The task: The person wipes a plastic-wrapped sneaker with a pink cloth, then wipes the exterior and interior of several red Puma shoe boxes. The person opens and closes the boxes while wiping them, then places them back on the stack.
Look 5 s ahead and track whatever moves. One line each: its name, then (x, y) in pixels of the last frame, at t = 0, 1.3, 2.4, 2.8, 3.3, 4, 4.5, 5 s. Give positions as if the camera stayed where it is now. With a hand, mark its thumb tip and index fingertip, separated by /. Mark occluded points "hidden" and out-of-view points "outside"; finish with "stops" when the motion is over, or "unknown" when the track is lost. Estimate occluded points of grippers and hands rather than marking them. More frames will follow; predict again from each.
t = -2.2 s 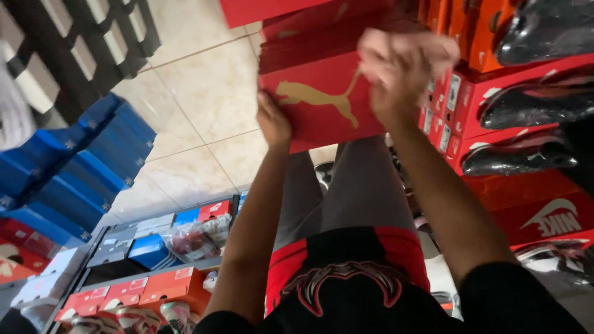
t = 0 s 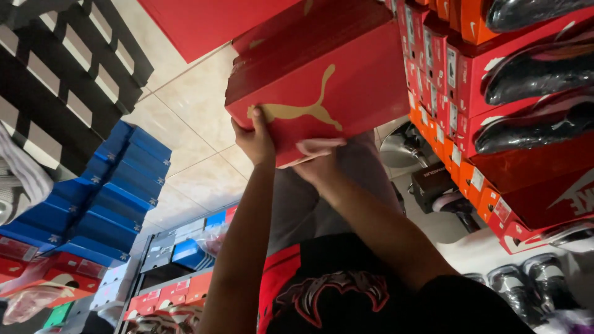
pink cloth: (316, 148) (275, 150) (220, 93) (261, 154) (212, 98) outside outside outside
red Puma shoe box with gold logo: (320, 93) (311, 88) (328, 78) (326, 90) (320, 70) (310, 31) (302, 43) (298, 41)
left hand: (258, 107)/(247, 107) (298, 173)/(285, 163) (228, 96)/(229, 78) (257, 145)/(260, 136) (206, 125)/(197, 100) outside outside outside
right hand: (313, 144)/(296, 140) (313, 138)/(310, 121) (374, 93)/(400, 46) (377, 90)/(404, 44) outside outside outside outside

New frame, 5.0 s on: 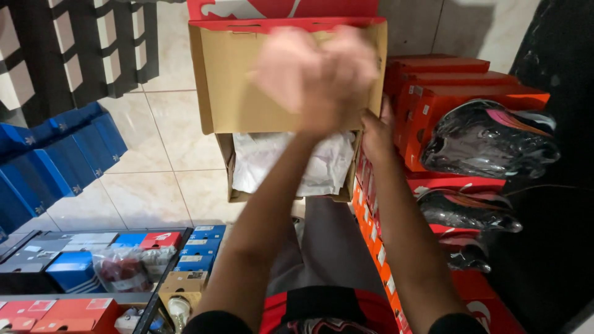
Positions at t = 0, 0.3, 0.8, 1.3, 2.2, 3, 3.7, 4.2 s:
pink cloth: (311, 63) (269, 60) (310, 63) (333, 58) (316, 55) (260, 49) (278, 80) (189, 245)
red Puma shoe box with gold logo: (290, 119) (295, 119) (298, 115) (298, 114) (296, 115) (302, 116) (310, 120) (307, 170)
left hand: (349, 93)/(345, 63) (320, 80)/(312, 52) (350, 93)/(346, 64) (382, 88)/(378, 62) (355, 80)/(353, 51) (306, 68)/(303, 41) (308, 122)/(317, 98) (198, 223)/(200, 217)
right hand: (365, 112)/(373, 88) (368, 113)/(375, 93) (390, 109)/(378, 110) (388, 109)/(379, 111) (385, 120)/(383, 105) (403, 108)/(383, 97) (410, 111)/(394, 94) (394, 145)/(380, 137)

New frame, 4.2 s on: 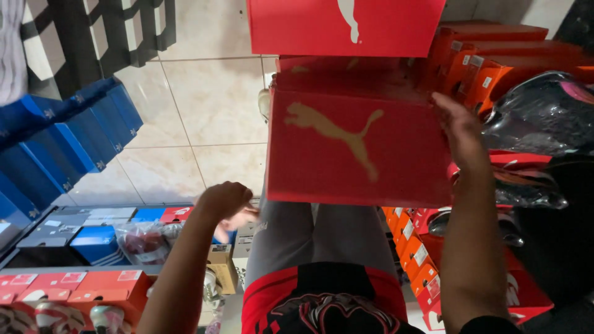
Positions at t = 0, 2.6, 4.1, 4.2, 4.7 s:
pink cloth: (237, 221) (438, 4) outside outside (414, 125)
red Puma shoe box with gold logo: (357, 144) outside stops
red Puma shoe box with gold logo: (339, 67) (339, 67) (339, 67) (339, 67) (348, 106)
left hand: (244, 199)/(245, 194) outside outside outside (324, 110)/(314, 99)

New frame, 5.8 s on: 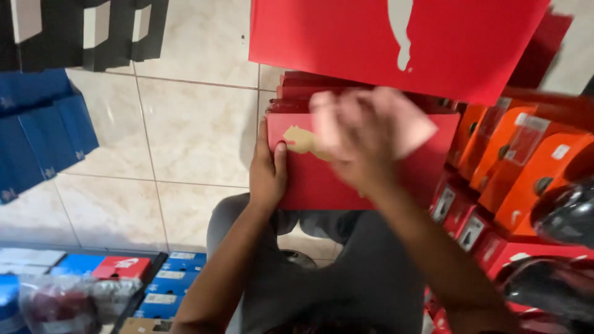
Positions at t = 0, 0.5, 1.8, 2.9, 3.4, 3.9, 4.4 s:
pink cloth: (376, 122) (293, 107) (338, 148) (346, 175) (405, 190) (428, 173) (438, 139)
left hand: (283, 143)/(263, 114) (284, 139)/(269, 111) (278, 146)/(269, 120) (286, 146)/(273, 118) (308, 150)/(277, 114) stops
right hand: (330, 142)/(327, 113) (285, 120)/(297, 107) (297, 165)/(298, 130) (304, 195)/(309, 167) (359, 188)/(382, 166) (433, 165)/(437, 149) (443, 130)/(444, 118)

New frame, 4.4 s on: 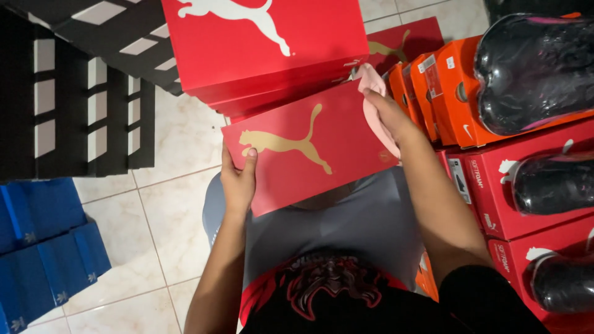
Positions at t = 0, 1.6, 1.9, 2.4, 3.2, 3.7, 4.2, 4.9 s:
pink cloth: (375, 109) (356, 176) (301, 196) (335, 181) (297, 145) (293, 162) (276, 129) (273, 137)
red Puma shoe box with gold logo: (311, 147) (310, 132) (309, 129) (309, 130) (317, 142) (323, 137) (326, 137) (324, 141)
left hand: (256, 147)/(226, 135) (257, 135)/(223, 120) (258, 133)/(226, 120) (258, 134)/(226, 120) (256, 143)/(232, 129) (309, 192)/(310, 181) (270, 140)/(253, 114) (242, 143)/(236, 130)
right hand: (367, 95)/(372, 96) (391, 154)/(371, 137) (313, 186)/(324, 176) (344, 175)/(350, 162) (310, 176)/(306, 133) (359, 110)/(367, 82) (353, 112)/(367, 85) (342, 121)/(365, 89)

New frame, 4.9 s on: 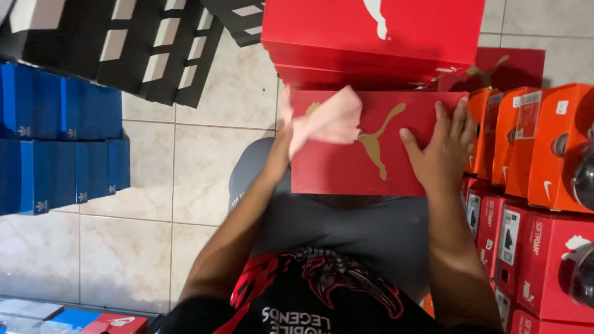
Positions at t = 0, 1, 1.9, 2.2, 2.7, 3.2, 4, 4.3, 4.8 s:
pink cloth: (325, 121) (405, 96) (360, 168) (361, 147) (366, 133) (365, 111) (455, 120) (468, 158) (490, 171)
red Puma shoe box with gold logo: (373, 142) (365, 151) (366, 151) (374, 138) (379, 127) (390, 113) (376, 108) (383, 118) (414, 70)
left hand: (293, 116)/(290, 100) (384, 89)/(364, 94) (341, 181)/(350, 156) (352, 174)/(361, 148) (362, 154)/(369, 134) (338, 109)/(324, 77) (300, 109)/(284, 94) (298, 115)/(290, 115) (277, 27)/(314, 39)
right hand: (402, 129)/(441, 104) (397, 134)/(440, 106) (397, 136)/(460, 102) (411, 127)/(450, 101) (435, 121)/(455, 104) (335, 154)/(341, 119) (426, 127)/(465, 108) (456, 137)/(460, 137) (574, 123)/(537, 119)

